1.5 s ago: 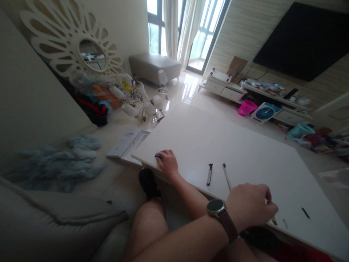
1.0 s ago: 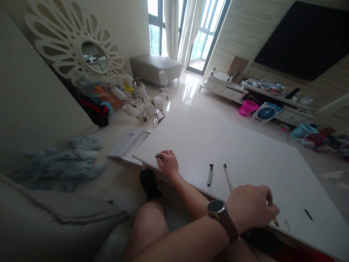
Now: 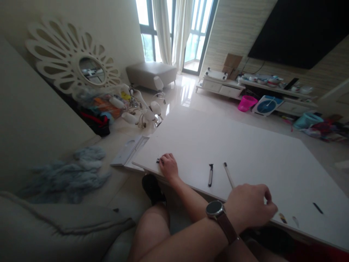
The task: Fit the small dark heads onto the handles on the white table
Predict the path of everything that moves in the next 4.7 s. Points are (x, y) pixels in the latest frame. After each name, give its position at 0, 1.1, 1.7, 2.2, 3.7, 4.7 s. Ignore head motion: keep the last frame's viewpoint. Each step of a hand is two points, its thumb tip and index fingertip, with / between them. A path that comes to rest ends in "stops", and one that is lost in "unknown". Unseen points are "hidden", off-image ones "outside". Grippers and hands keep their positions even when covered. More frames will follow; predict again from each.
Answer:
silver and black razor handle: (210, 175) hidden (213, 170) (231, 179) (264, 184) (264, 179)
small dark razor head: hidden (219, 195) (244, 178) (264, 175) (269, 177) (269, 171)
left hand: (275, 206)/(271, 204) (232, 172)/(231, 172) (214, 175)/(209, 172) (229, 180)/(228, 178) (262, 176)/(261, 187) (262, 173)/(259, 182)
right hand: (160, 160)/(158, 162) (225, 195)/(224, 198) (246, 180)/(242, 181) (268, 176)/(263, 176) (270, 177)/(268, 175) (270, 174)/(266, 171)

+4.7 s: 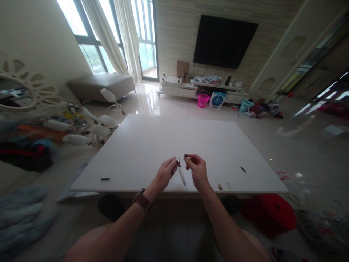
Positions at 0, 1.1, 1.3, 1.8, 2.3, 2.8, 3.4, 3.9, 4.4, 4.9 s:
small dark razor head: (186, 156) (183, 159) (183, 160) (181, 161) stops
left hand: (177, 159)/(179, 167) (180, 164)/(180, 170) (181, 166)/(179, 172) (181, 164)/(180, 171) (181, 166)/(178, 173) stops
right hand: (184, 158)/(185, 156) (183, 160)/(184, 159) (184, 161)/(184, 160) (182, 161)/(180, 161) (182, 162)/(181, 161) (183, 163)/(182, 163) (183, 163)/(183, 162) stops

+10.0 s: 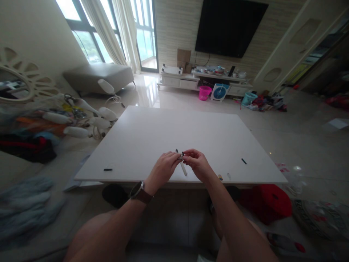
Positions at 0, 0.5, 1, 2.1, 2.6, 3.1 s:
silver and black razor handle: (180, 158) (179, 157) (179, 156) (180, 166) (183, 163) (183, 161)
small dark razor head: (183, 156) (182, 157) (182, 156) (177, 151) stops
left hand: (182, 160)/(183, 161) (181, 159)/(183, 160) (180, 158)/(183, 160) (179, 154)/(179, 152) stops
right hand: (183, 158)/(184, 154) (184, 156)/(185, 154) (186, 153)/(187, 153) (175, 163)/(178, 160) (178, 163)/(179, 159) (179, 159)/(179, 154)

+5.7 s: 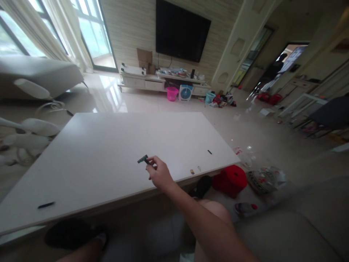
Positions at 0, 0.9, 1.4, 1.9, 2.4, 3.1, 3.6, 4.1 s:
silver and black razor handle: (152, 164) (154, 162) (150, 165) (149, 168) (148, 166) (145, 169) (144, 169) (148, 175)
right hand: (147, 166)/(145, 162) (148, 162)/(147, 159) (147, 166)/(146, 162) (146, 169)/(146, 164) (145, 168)/(146, 162) (143, 167)/(145, 162) (139, 169)/(141, 168) (144, 161)/(138, 169)

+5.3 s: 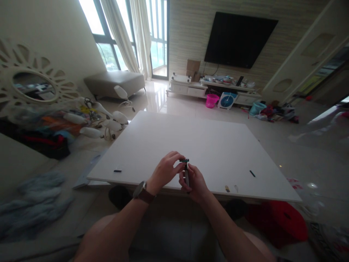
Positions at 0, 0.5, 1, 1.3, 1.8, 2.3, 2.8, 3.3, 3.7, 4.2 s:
silver and black razor handle: (187, 175) (185, 175) (186, 173) (183, 177) (176, 156) (180, 152) (182, 159) (186, 147) (189, 148) (191, 153)
right hand: (187, 163)/(181, 172) (183, 166)/(181, 163) (183, 167)/(183, 162) (184, 166)/(183, 166) (189, 161)/(187, 157) (187, 163)/(186, 164) (188, 163)/(187, 165) (189, 164)/(188, 163) stops

